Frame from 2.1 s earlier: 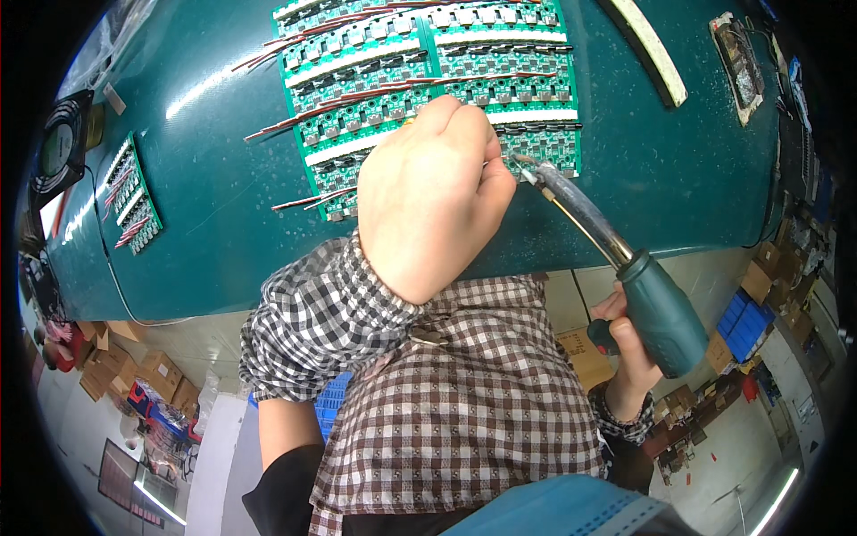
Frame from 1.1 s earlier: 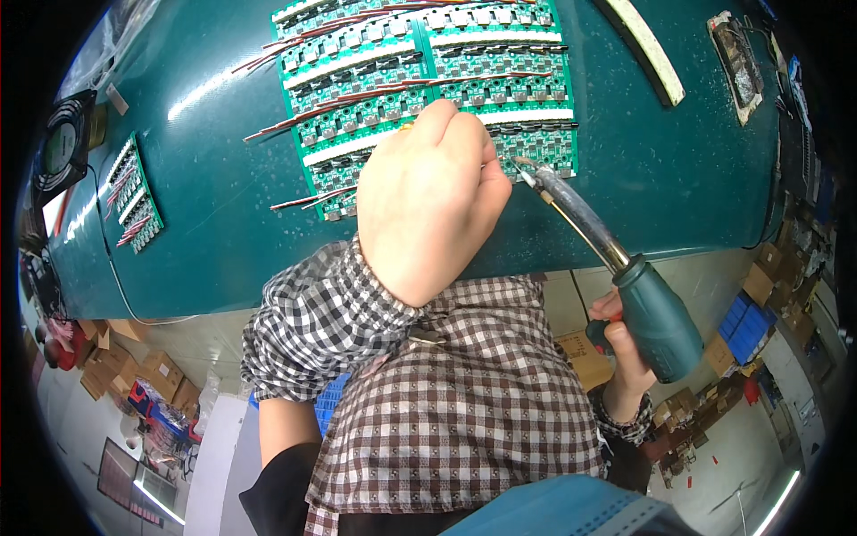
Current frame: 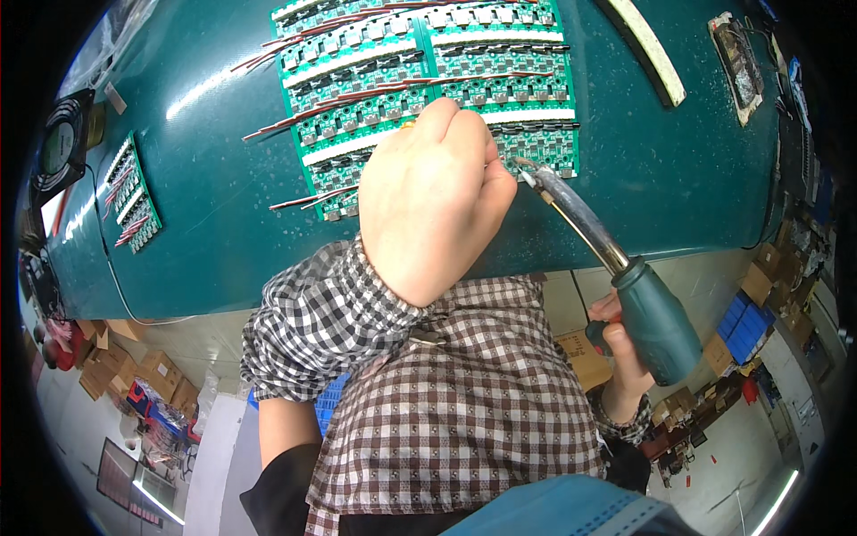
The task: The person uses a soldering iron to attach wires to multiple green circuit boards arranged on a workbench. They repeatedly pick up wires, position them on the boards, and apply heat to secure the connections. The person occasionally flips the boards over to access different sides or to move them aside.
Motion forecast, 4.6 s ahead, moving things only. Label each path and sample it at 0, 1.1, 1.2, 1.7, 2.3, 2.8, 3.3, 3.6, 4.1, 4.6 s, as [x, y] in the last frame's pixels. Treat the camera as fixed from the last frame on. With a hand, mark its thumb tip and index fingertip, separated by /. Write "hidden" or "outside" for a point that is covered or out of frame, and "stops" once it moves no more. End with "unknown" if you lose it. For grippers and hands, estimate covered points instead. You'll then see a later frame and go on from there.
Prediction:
green soldering gun with orange trigger: [637, 283] [687, 232] [692, 228] [689, 234] [712, 192] [720, 140] [735, 153] [758, 153] [724, 174] [729, 248]
short red and white wire: hidden hidden hidden hidden hidden hidden outside [629, 158] [608, 203] [455, 174]
right hand: [586, 330]/[615, 289] [698, 272]/[653, 236] [700, 274]/[653, 234] [688, 291]/[641, 232] [716, 245]/[670, 199] [715, 181]/[671, 168] [735, 185]/[695, 155] [705, 204]/[708, 138] [655, 208]/[682, 164] [715, 294]/[695, 224]

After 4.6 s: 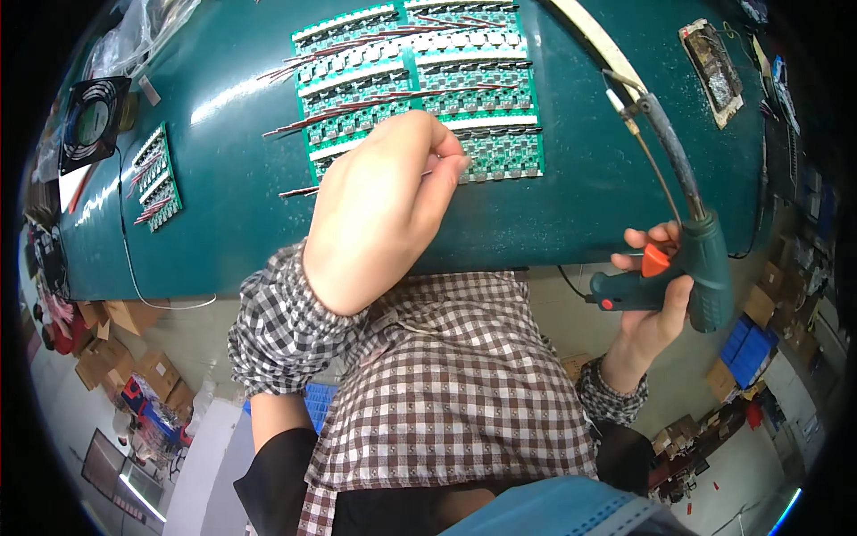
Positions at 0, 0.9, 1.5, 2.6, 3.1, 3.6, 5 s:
green soldering gun with orange trigger: [702, 236] [676, 257] [648, 259] [628, 262] stops
left hand: [455, 170]/[442, 160] [476, 160]/[465, 151] [471, 156]/[471, 152] stops
right hand: [688, 280]/[667, 219] [666, 305]/[649, 252] [634, 303]/[626, 258] [605, 309]/[611, 264] stops

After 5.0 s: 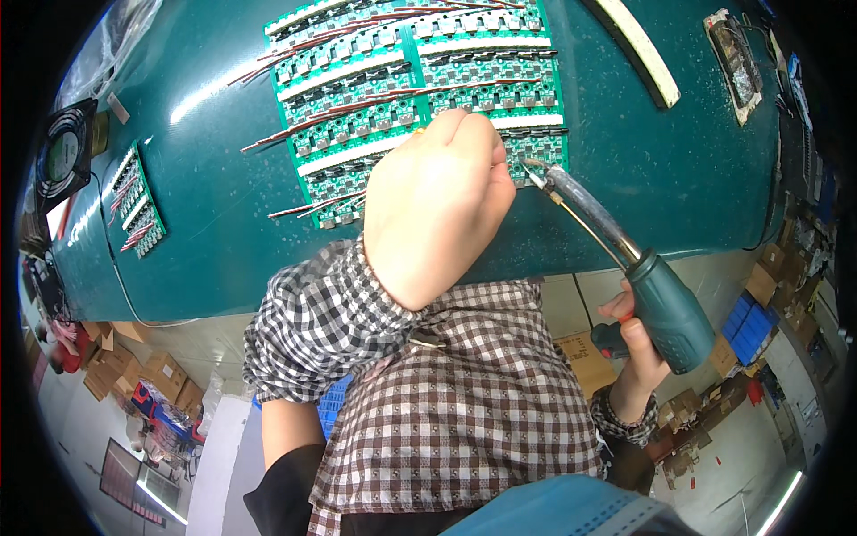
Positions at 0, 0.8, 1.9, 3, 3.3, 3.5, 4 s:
green soldering gun with orange trigger: [648, 273] [646, 273] [645, 273] [748, 260] [717, 270] [680, 282] [648, 283]
right hand: [622, 323]/[628, 275] [619, 321]/[625, 274] [619, 320]/[626, 273] [742, 285]/[724, 251] [716, 307]/[689, 268] [657, 331]/[654, 284] [606, 337]/[636, 284]

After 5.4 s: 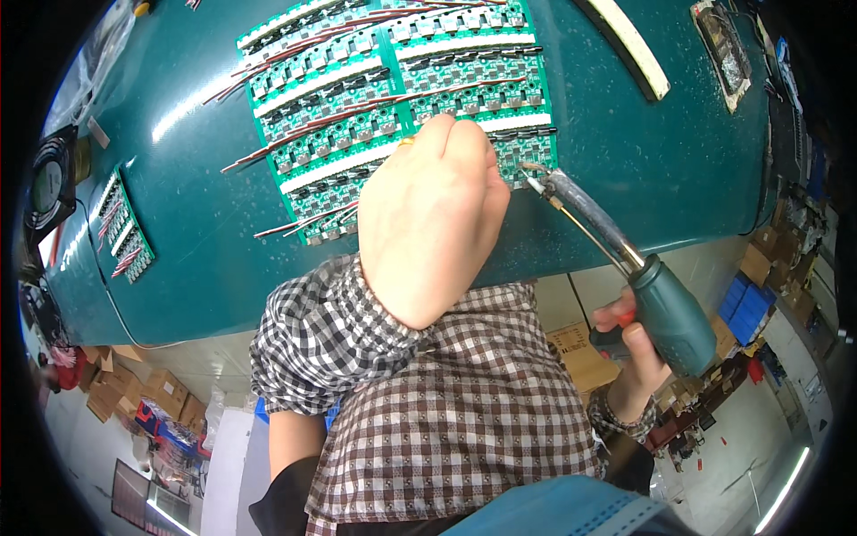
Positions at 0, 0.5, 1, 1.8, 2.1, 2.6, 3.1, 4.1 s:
green soldering gun with orange trigger: [651, 279] [658, 264] [657, 253] [656, 249] [652, 252] [650, 249] [661, 228] [782, 169]
short red and white wire: hidden [474, 173] [458, 175] [455, 173] [454, 174] [457, 174] [477, 169] hidden
left hand: [480, 170]/[476, 162] [473, 174]/[472, 167] [462, 174]/[463, 167] [460, 172]/[462, 166] [460, 172]/[461, 165] [463, 169]/[463, 165] [476, 174]/[472, 163] [461, 167]/[457, 163]
right hand: [630, 325]/[624, 290] [642, 315]/[632, 271] [652, 296]/[632, 251] [650, 296]/[631, 254] [646, 296]/[630, 246] [647, 290]/[629, 245] [672, 267]/[633, 243] [769, 175]/[766, 167]

